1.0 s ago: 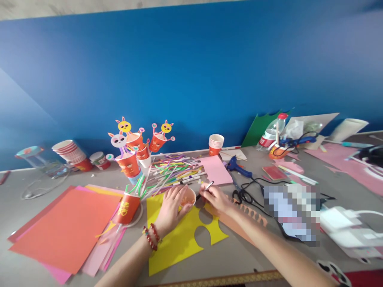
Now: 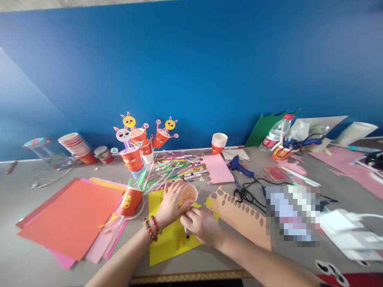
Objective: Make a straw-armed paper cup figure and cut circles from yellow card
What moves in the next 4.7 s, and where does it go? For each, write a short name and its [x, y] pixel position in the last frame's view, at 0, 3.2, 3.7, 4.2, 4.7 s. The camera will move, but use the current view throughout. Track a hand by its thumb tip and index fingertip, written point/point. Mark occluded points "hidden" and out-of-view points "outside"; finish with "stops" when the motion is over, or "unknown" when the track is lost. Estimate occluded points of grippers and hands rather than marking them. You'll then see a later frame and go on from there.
right hand: [186, 218]/[183, 219] [166, 187]/[163, 186] unknown

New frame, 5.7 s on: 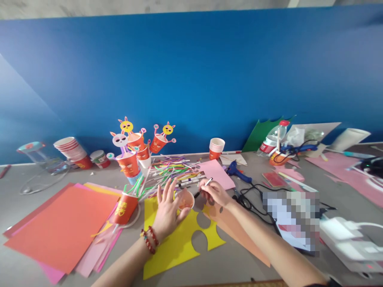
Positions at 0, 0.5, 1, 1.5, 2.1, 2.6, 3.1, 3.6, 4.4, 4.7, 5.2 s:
small paper cup: [186, 201] [182, 199] [199, 182] [198, 177] stops
white marker pen with black tip: [204, 187] [223, 183] [228, 182] [223, 189] [208, 194] hidden hidden hidden [207, 196] stops
yellow card with circular cutouts: [175, 238] [175, 238] [175, 238] [175, 238] [175, 238] [180, 237] [181, 248] [192, 229] [172, 195] [169, 190] [172, 192]
left hand: [187, 206]/[187, 190] [187, 205]/[185, 188] [203, 188]/[201, 170] [200, 187]/[197, 165] [177, 216]/[177, 202] [185, 238]/[184, 204] [187, 250]/[188, 211] [170, 209]/[172, 197] [170, 216]/[175, 223] [169, 210]/[173, 216] [169, 211]/[173, 213]
right hand: [201, 186]/[200, 191] [221, 186]/[215, 178] [227, 186]/[221, 176] [220, 188]/[213, 187] [218, 199]/[204, 193] [204, 205]/[200, 202] [204, 215]/[191, 208] [211, 199]/[197, 191] [223, 190]/[216, 176] [241, 197]/[248, 203] [243, 195]/[249, 203]

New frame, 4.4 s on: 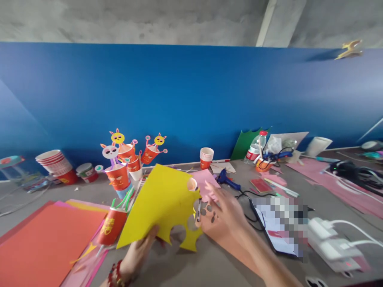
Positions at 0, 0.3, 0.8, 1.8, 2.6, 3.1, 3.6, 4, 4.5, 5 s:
yellow card with circular cutouts: [163, 206] [160, 201] [163, 203] [155, 205] [159, 214] [160, 213] [160, 212] [160, 212] [160, 211] [159, 208]
black-handled scissors: [229, 207] [229, 205] [232, 205] [193, 211] [196, 208] stops
left hand: [161, 229]/[167, 237] [159, 223]/[164, 229] [160, 224]/[165, 225] [153, 224]/[157, 224] [160, 234]/[161, 235] unknown
right hand: [213, 198]/[206, 184] [231, 205]/[238, 210] [234, 203]/[240, 211] [195, 217]/[192, 221] [196, 214]/[196, 220] [195, 216]/[200, 221] stops

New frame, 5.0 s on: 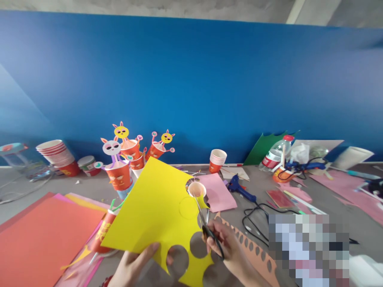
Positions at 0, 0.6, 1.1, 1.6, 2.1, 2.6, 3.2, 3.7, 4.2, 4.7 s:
yellow card with circular cutouts: [161, 217] [160, 215] [159, 213] [159, 212] [158, 211] [157, 209] [156, 209] [155, 208] [160, 212] [162, 212]
black-handled scissors: [206, 228] [206, 228] [206, 228] [206, 229] [206, 230] [206, 230] [207, 232] [207, 232] [207, 236] [208, 235]
left hand: [156, 242]/[160, 244] [154, 239]/[158, 242] [151, 238]/[155, 241] [149, 237]/[152, 243] [149, 236]/[151, 235] [148, 235]/[151, 239] [144, 231]/[151, 238] [141, 230]/[146, 235] [143, 230]/[146, 238] [145, 233]/[150, 235]
right hand: [204, 237]/[212, 241] [205, 239]/[213, 241] [206, 239]/[211, 244] [206, 238]/[212, 243] [208, 241]/[212, 243] [207, 240]/[212, 244] [208, 240]/[215, 246] [210, 241]/[215, 245] [215, 251]/[210, 248] [215, 250]/[209, 248]

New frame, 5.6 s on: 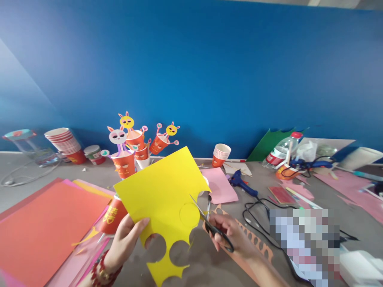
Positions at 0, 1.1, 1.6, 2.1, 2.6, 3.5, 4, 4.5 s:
yellow card with circular cutouts: [166, 201] [165, 203] [165, 204] [165, 204] [166, 207] [167, 208] [170, 199] [179, 183]
black-handled scissors: [209, 223] [210, 227] [210, 229] [211, 230] [210, 231] [211, 233] [213, 228] [209, 225]
left hand: [148, 218]/[153, 220] [146, 215]/[149, 214] [145, 215]/[148, 212] [145, 215]/[147, 213] [144, 214]/[146, 211] [146, 215]/[146, 208] [131, 210]/[148, 211] [163, 250]/[168, 218]
right hand: [214, 236]/[215, 236] [212, 239]/[220, 236] [212, 238]/[222, 236] [212, 240]/[222, 236] [212, 241]/[224, 236] [213, 247]/[224, 238] [212, 237]/[225, 235] [209, 237]/[214, 235]

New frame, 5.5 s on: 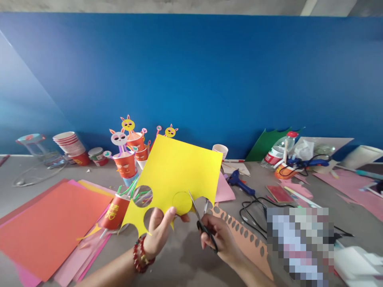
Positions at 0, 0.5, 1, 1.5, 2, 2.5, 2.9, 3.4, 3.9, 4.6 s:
yellow card with circular cutouts: [178, 179] [183, 180] [184, 180] [185, 180] [186, 179] [187, 180] [188, 180] [187, 181] [186, 180] [179, 177]
left hand: [174, 207]/[183, 212] [181, 206]/[187, 230] [181, 207]/[184, 233] [179, 206]/[181, 234] [179, 206]/[179, 233] [178, 205]/[173, 232] [178, 205]/[176, 229] [177, 206]/[176, 230] [176, 204]/[177, 217] [175, 201]/[175, 203]

